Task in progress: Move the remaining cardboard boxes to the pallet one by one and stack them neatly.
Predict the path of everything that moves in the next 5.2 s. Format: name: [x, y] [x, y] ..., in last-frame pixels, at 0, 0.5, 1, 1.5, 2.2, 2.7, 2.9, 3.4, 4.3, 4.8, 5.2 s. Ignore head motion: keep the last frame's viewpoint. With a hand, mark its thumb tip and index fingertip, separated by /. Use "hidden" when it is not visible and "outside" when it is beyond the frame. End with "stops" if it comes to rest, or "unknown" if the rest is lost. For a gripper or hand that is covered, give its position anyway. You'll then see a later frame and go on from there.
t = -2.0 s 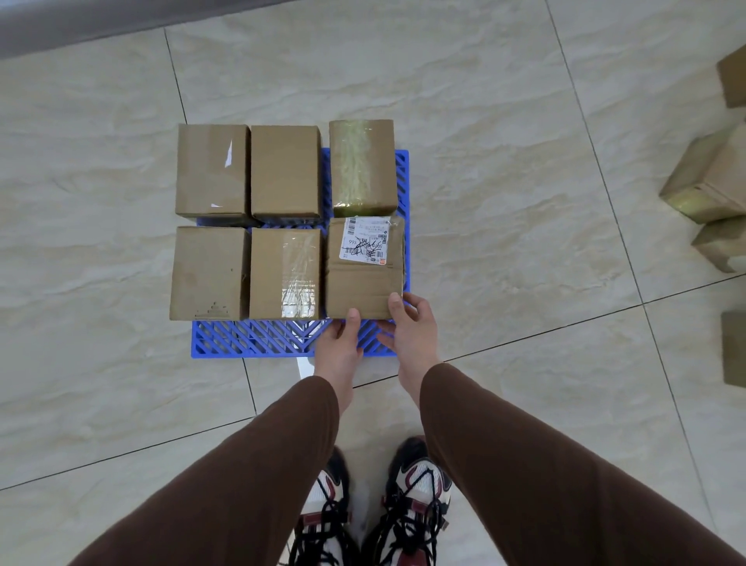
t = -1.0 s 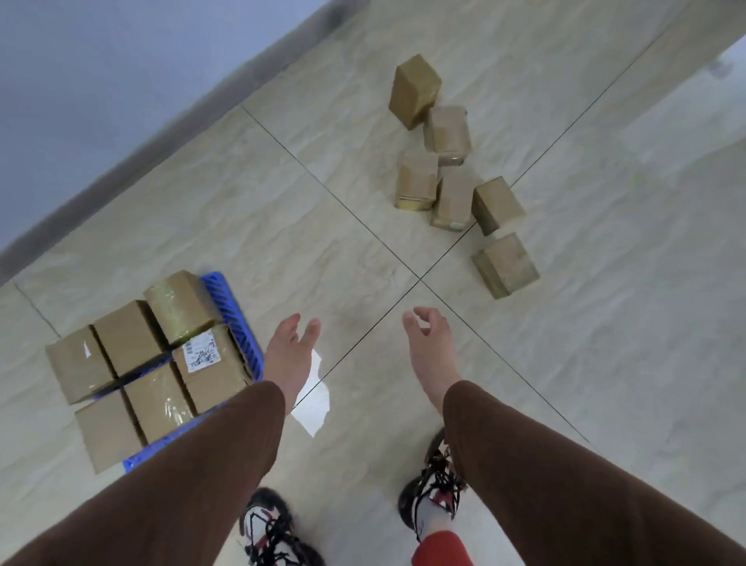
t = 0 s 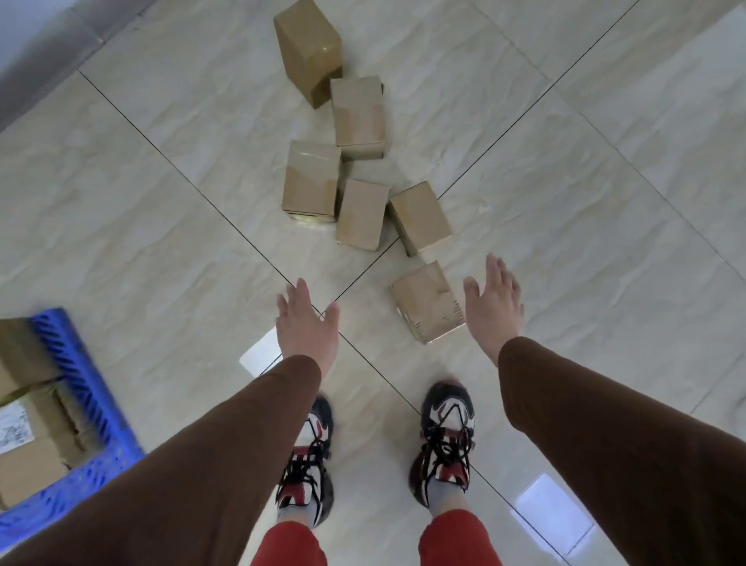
cardboard box with clear tape on one end: [427, 302] [422, 298] [355, 298] [144, 401] outside outside outside outside stops
left hand: [329, 300]/[295, 279] [416, 299]/[390, 300] [327, 307]/[318, 294] [64, 456]/[86, 415] outside outside outside outside outside outside outside
right hand: [472, 276]/[494, 254] [443, 281]/[453, 272] [380, 294]/[379, 273] [144, 408]/[120, 375] outside outside outside outside outside outside [101, 535]/[154, 486]

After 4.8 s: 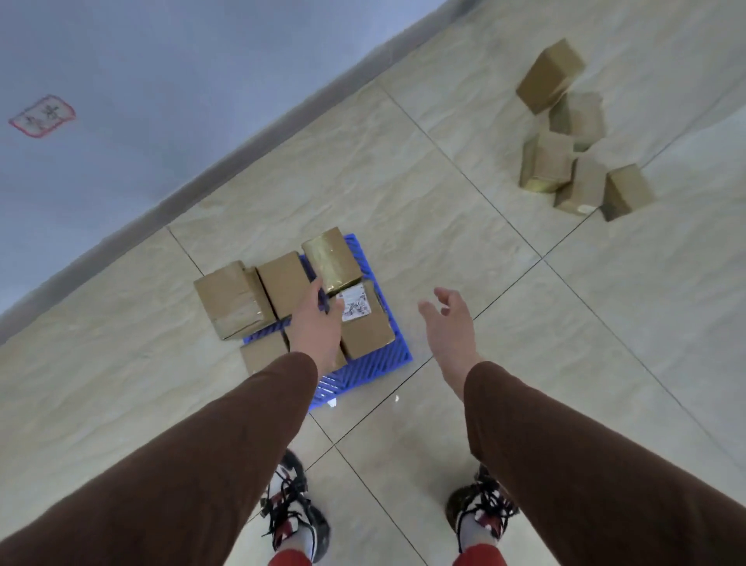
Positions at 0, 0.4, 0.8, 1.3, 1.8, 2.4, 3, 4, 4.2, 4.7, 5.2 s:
narrow plain brown cardboard box: [627, 191] [627, 191] [627, 191] [627, 191] [627, 191] [618, 188] [635, 146] [369, 279] [333, 279] [293, 276] [278, 279]
left hand: [338, 296]/[320, 275] [519, 278]/[493, 260] [606, 217]/[578, 202] [644, 160]/[615, 152] [629, 170]/[604, 152] [616, 186]/[606, 197] [634, 149]/[617, 145] [366, 298]/[359, 290] [330, 300]/[321, 291] [291, 294]/[279, 297] [277, 295]/[276, 308]
right hand: [423, 301]/[433, 289] [609, 281]/[607, 273] [676, 218]/[667, 219] [722, 162]/[710, 168] [713, 151]/[710, 146] [637, 182]/[628, 186] [661, 141]/[645, 141] [394, 273]/[388, 267] [358, 282]/[353, 268] [310, 279]/[313, 267] [296, 281]/[298, 268]

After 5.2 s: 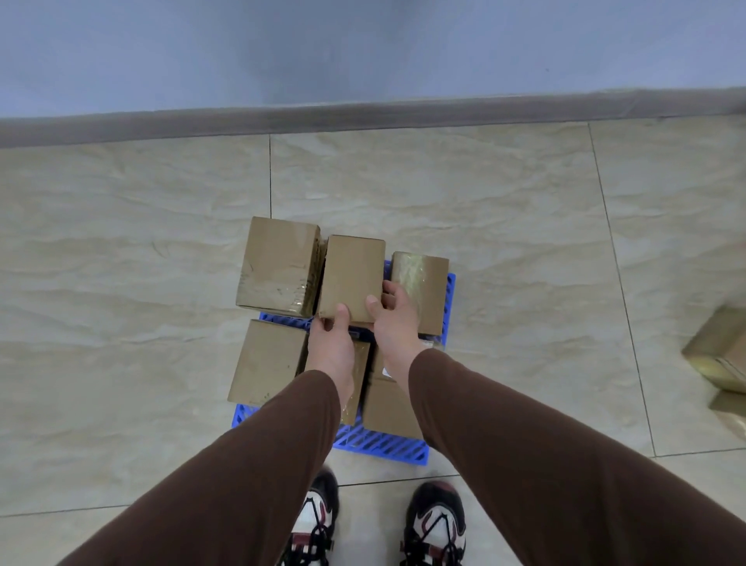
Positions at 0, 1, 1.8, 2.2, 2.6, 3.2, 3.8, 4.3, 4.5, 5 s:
wide cardboard box with glossy tape: [719, 348] [719, 348] [719, 348] [719, 348] [719, 348] [732, 353] outside [648, 363] [546, 349] [442, 312]
left hand: [339, 301]/[324, 310] [435, 336]/[411, 327] outside outside outside/[745, 305] outside/[719, 326] outside [670, 379]/[623, 359] [551, 379]/[524, 355] [434, 344]/[406, 333]
right hand: [370, 299]/[381, 283] [515, 350]/[532, 336] outside outside outside outside outside [725, 388]/[717, 354] [604, 375]/[599, 336] [469, 328]/[469, 317]

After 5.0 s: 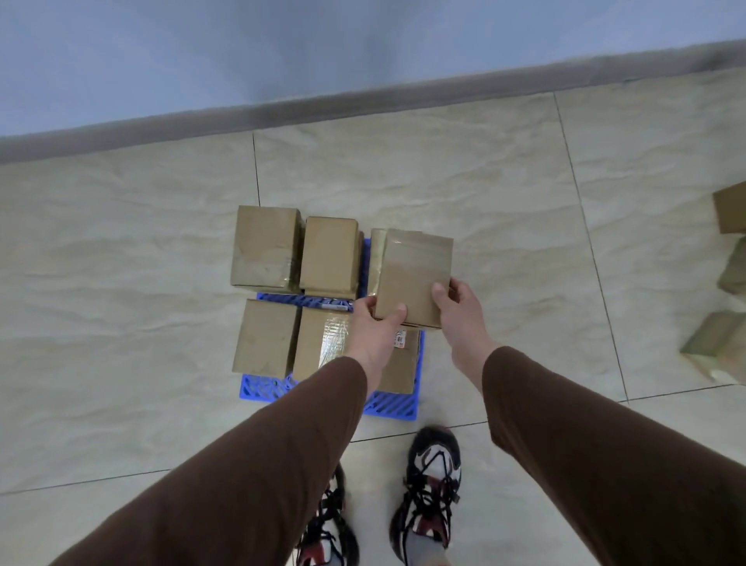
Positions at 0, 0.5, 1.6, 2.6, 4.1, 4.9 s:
wide cardboard box with glossy tape: [414, 278] [394, 258] stops
small pale cardboard box: [717, 347] [717, 347] [717, 347] [717, 347] outside [371, 390]
left hand: [404, 303]/[382, 298] [384, 284]/[369, 289] [563, 353]/[521, 335] outside outside [339, 393]/[340, 365]
right hand: [436, 288]/[438, 280] [415, 264]/[417, 255] [649, 380]/[635, 374] outside outside [396, 391]/[390, 370]

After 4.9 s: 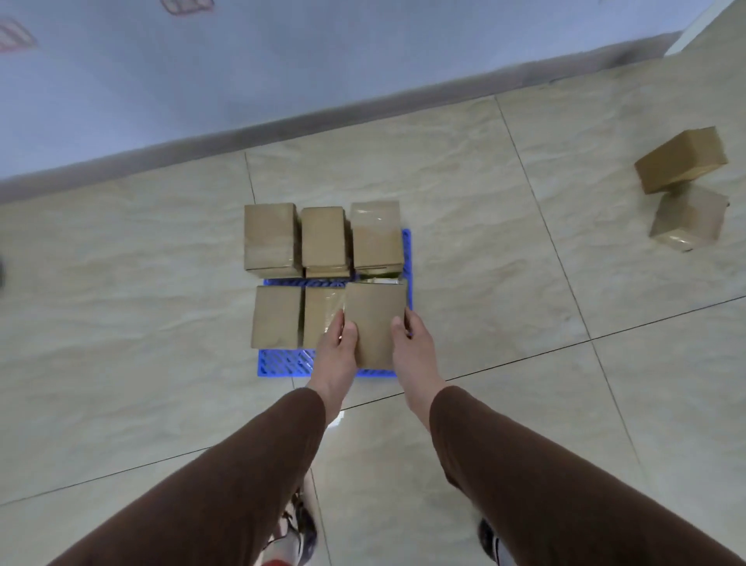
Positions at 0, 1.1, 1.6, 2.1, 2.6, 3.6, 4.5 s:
small pale cardboard box: [375, 324] [275, 310] stops
left hand: [351, 322]/[349, 306] [255, 322]/[257, 310] [258, 319]/[241, 302] [401, 286]/[380, 257] [645, 326]/[609, 302] outside/[719, 194] [697, 207]/[673, 212]
right hand: [395, 319]/[388, 307] [291, 326]/[299, 305] [304, 320]/[321, 301] [456, 292]/[467, 283] outside/[736, 348] outside [729, 216]/[703, 222]

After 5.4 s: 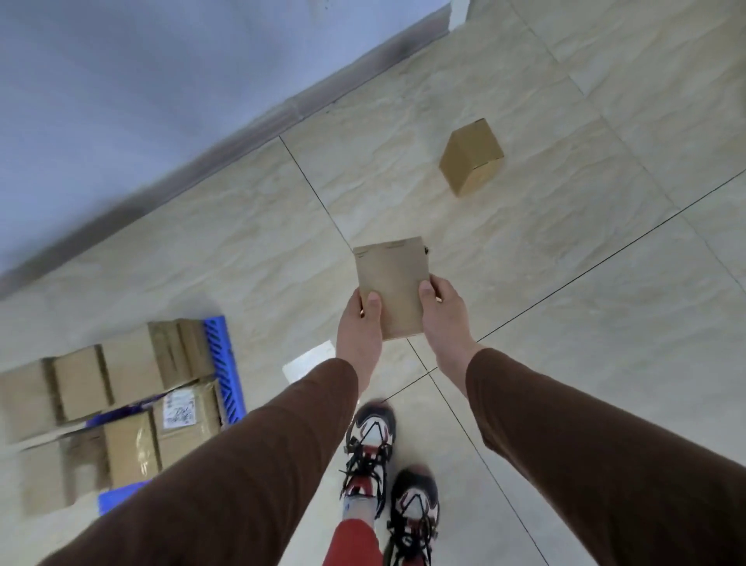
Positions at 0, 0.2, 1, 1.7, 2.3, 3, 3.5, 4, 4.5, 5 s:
greyish cardboard box with torn corner: [393, 287] [343, 335] [134, 474] [125, 448] [127, 442] [121, 443] [121, 443] [121, 443] hidden hidden
left hand: [372, 293]/[379, 289] [318, 350]/[330, 340] [100, 525]/[110, 499] [98, 487]/[110, 479] [96, 489]/[124, 488] [142, 455]/[155, 454] [368, 386]/[370, 384] [455, 238]/[447, 245] [431, 170]/[402, 161] [459, 142]/[441, 152]
right hand: [425, 283]/[417, 278] [374, 331]/[370, 323] [141, 482]/[144, 471] [121, 462]/[124, 452] [123, 466]/[140, 441] [224, 451]/[248, 427] [476, 375]/[476, 371] [538, 216]/[527, 227] [555, 134]/[572, 128] [502, 135]/[501, 141]

